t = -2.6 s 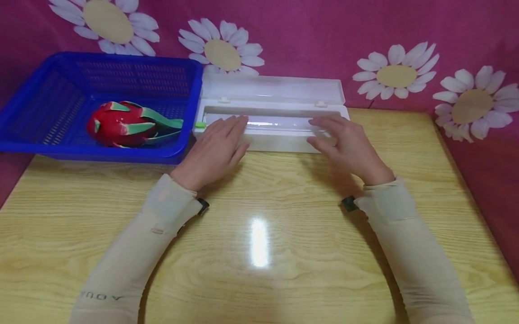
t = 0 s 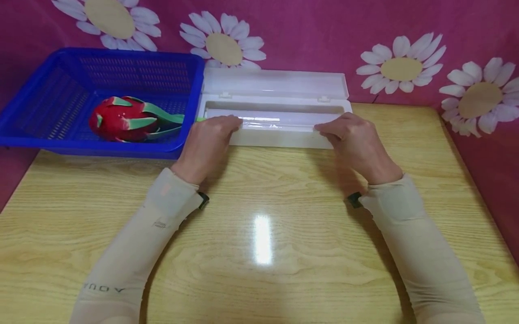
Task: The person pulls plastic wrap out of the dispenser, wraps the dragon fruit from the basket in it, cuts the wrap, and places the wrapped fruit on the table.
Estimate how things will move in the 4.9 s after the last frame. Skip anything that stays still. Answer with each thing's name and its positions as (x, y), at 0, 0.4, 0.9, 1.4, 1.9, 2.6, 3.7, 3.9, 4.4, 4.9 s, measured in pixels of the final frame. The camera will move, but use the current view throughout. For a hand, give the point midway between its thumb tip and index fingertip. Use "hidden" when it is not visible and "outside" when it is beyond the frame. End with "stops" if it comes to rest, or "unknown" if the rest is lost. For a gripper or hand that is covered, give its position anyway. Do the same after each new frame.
clear plastic wrap sheet: (277, 122) (276, 123) (276, 122) (277, 122) (277, 123) (280, 124) (279, 141) (279, 143) (281, 150) (284, 155)
left hand: (240, 128) (238, 128) (244, 127) (239, 128) (235, 126) (233, 130) (232, 152) (231, 156) (230, 164) (229, 174)
right hand: (320, 132) (321, 131) (322, 130) (324, 128) (327, 130) (329, 134) (335, 150) (336, 154) (339, 163) (344, 171)

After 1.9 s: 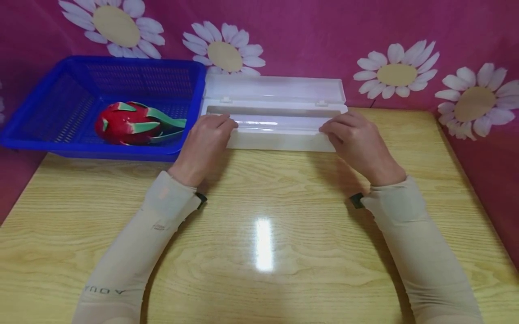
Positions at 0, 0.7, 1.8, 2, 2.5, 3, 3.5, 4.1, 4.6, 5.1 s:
clear plastic wrap sheet: (276, 126) (277, 126) (276, 141) (277, 142) (278, 148) (280, 152) (279, 154) (282, 162) (284, 166) (285, 171)
left hand: (235, 130) (233, 133) (232, 154) (231, 158) (231, 166) (229, 175) (221, 176) (220, 187) (220, 191) (217, 197)
right hand: (324, 133) (327, 137) (332, 153) (333, 156) (336, 165) (341, 172) (347, 177) (355, 187) (363, 192) (375, 200)

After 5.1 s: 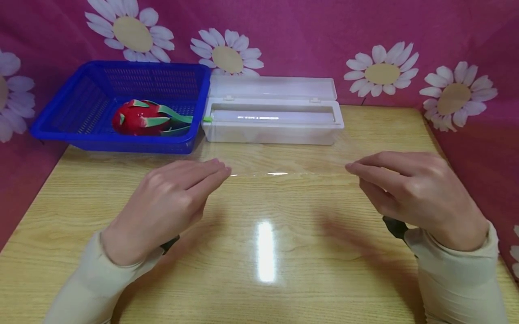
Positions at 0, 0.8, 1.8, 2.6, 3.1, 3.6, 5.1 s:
clear plastic wrap sheet: (279, 150) (280, 154) (282, 162) (280, 163) (277, 162) (273, 163) (269, 174)
left hand: (222, 174) (216, 181) (204, 193) (202, 191) (209, 186) (216, 187) (231, 213)
right hand: (354, 172) (366, 182) unknown

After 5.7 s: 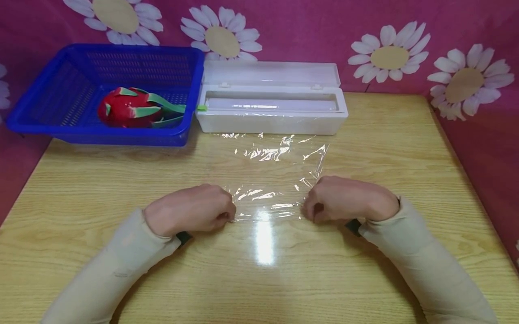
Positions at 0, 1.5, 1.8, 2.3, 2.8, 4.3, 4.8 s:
clear plastic wrap sheet: (268, 171) (267, 180) (267, 180) (268, 185) stops
left hand: (228, 218) (220, 233) (222, 237) (245, 226) (247, 211) (202, 160) (189, 127)
right hand: (319, 216) (321, 250) (317, 256) (312, 210) (310, 194) (319, 199) (318, 199)

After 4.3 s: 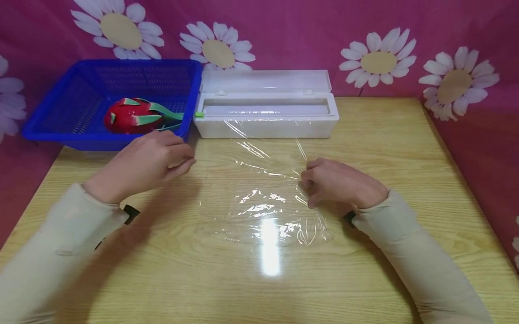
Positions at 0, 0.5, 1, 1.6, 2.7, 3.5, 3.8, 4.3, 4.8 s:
left hand: (198, 162) (185, 131) (167, 115) (159, 110) (157, 119) (153, 121) stops

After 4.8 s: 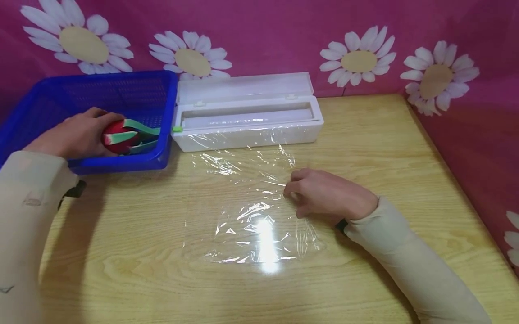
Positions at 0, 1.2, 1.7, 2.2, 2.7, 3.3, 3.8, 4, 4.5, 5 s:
red and green dragon fruit: (115, 135) (90, 115) (84, 114) (87, 116) (98, 121) (118, 130) (139, 139) (146, 141) (164, 150) (184, 158)
left hand: (129, 137) (108, 122) (103, 121) (106, 122) (117, 127) (139, 137) (157, 146) (164, 147) (181, 154) (198, 162)

